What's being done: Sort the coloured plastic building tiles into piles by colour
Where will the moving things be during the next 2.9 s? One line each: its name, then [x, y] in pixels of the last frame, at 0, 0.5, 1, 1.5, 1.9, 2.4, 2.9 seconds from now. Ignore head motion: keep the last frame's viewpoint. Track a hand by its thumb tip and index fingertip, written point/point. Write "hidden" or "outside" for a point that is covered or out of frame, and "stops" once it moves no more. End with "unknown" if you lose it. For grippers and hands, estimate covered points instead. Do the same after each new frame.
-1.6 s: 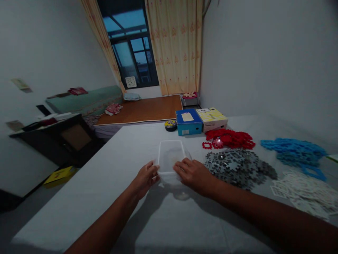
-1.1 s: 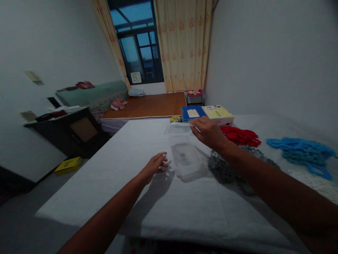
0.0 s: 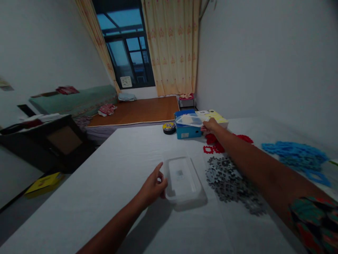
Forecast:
clear plastic container: [182, 180] [159, 191] [170, 203] [189, 189] stops
clear plastic lid: [191, 121] [187, 145] [173, 149] stops
handful of blue tiles: hidden hidden hidden hidden [277, 149] [286, 151] [283, 149]
left hand: [170, 179]/[163, 163] [145, 189]/[140, 170] [155, 200]/[151, 176] [174, 183]/[167, 168] unknown
right hand: [201, 123]/[205, 120] [198, 150]/[205, 139] [188, 160]/[188, 152] [281, 154]/[282, 136] [287, 162]/[270, 140] [287, 161]/[270, 145] [288, 153]/[271, 143]

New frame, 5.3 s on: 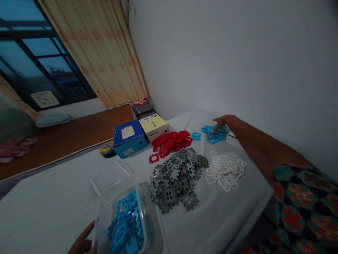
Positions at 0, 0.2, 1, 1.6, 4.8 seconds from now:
handful of blue tiles: [214, 132] [213, 132] [204, 133] [205, 131] [130, 218]
right hand: [213, 131]/[213, 120] [212, 136]/[210, 125] [210, 141]/[206, 128] [213, 133]/[210, 124] [203, 134]/[201, 129]

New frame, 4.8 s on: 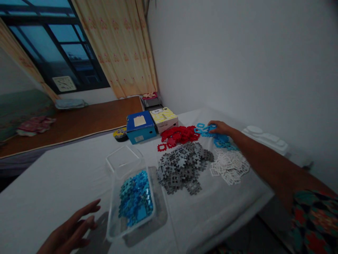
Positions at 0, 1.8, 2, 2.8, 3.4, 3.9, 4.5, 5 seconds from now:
handful of blue tiles: [207, 131] [218, 140] [217, 138] [217, 138] [150, 158] [138, 189] hidden hidden
right hand: [211, 132]/[208, 127] [215, 146]/[214, 134] [217, 146]/[213, 135] [217, 146]/[215, 135] [144, 177]/[143, 157] [174, 144]/[170, 139] [179, 140]/[176, 135] [142, 176]/[141, 171]

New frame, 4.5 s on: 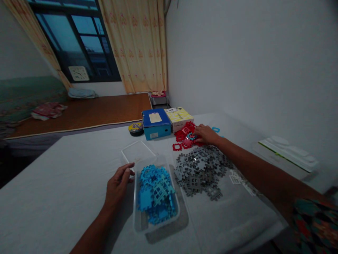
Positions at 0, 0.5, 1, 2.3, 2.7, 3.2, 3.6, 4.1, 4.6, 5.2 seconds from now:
clear plastic lid: [138, 153] [138, 153] [138, 153] [138, 153] [138, 153] [138, 153] [138, 153] [138, 153] [140, 156] [121, 129]
handful of blue tiles: [215, 130] [215, 130] [219, 137] [219, 138] [222, 139] [219, 132] [152, 183] hidden hidden hidden
left hand: [130, 169]/[134, 166] [133, 170]/[134, 166] [133, 169]/[133, 166] [133, 169]/[133, 166] [134, 170]/[134, 167] [136, 170]/[136, 165] [138, 172]/[139, 167] [135, 171]/[138, 166] [130, 168]/[126, 160] [127, 155]/[124, 145]
right hand: [196, 140]/[192, 136] [165, 173]/[163, 167] [212, 132]/[211, 124] [221, 146]/[216, 135] [221, 146]/[221, 138] [212, 141]/[215, 135] [160, 191]/[149, 177] [154, 203]/[148, 199] [152, 154]/[151, 147] [137, 136]/[128, 123]

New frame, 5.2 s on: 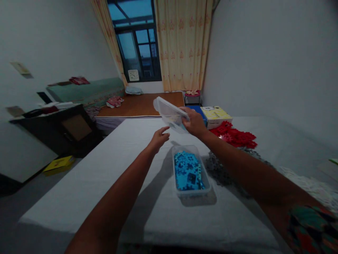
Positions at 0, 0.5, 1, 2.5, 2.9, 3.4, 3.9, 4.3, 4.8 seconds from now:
clear plastic container: [190, 171] [190, 171] [191, 174] [236, 142] [292, 126] [300, 133] [307, 141] stops
clear plastic lid: [171, 114] [193, 160] [191, 162] [236, 134] [295, 120] [303, 128] [310, 135] stops
round black tin: [175, 122] [175, 122] [175, 122] [175, 122] [175, 122] [175, 122] [175, 122] [175, 125] [189, 172]
round yellow patterned tin lid: [175, 118] [175, 118] [175, 118] [175, 118] [175, 118] [175, 118] [175, 118] [174, 121] [189, 163]
left hand: [171, 134]/[169, 127] [171, 147]/[175, 150] [175, 156]/[178, 157] [217, 141]/[210, 135] [179, 145]/[177, 142] [158, 141]/[155, 142] [178, 125]/[172, 116] [177, 127]/[171, 120] [185, 177]/[183, 151]
right hand: [183, 120]/[178, 110] [178, 179]/[172, 170] [201, 165]/[198, 155] [269, 143]/[261, 132] [317, 121]/[318, 118] unknown

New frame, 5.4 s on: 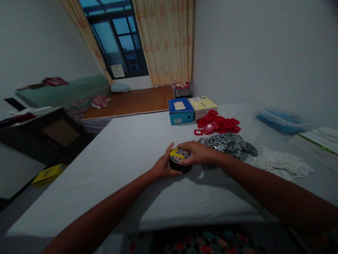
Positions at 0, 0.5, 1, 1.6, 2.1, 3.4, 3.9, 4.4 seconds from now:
round black tin: [180, 166] [180, 156] [180, 152] [179, 153] [179, 153] hidden [176, 155] [179, 153]
round yellow patterned tin lid: [180, 155] [204, 181] stops
handful of white tiles: hidden hidden [262, 158] [268, 152] [273, 146] [174, 151] [177, 153] [177, 153]
left hand: [181, 174]/[172, 143] [176, 166]/[172, 142] [176, 160]/[171, 139] stops
right hand: [181, 164]/[177, 149] [219, 185]/[213, 167] [257, 160]/[258, 151] [268, 155]/[263, 146] [275, 150]/[269, 144] [174, 154]/[167, 150] [201, 137]/[196, 135] [255, 149]/[250, 138]

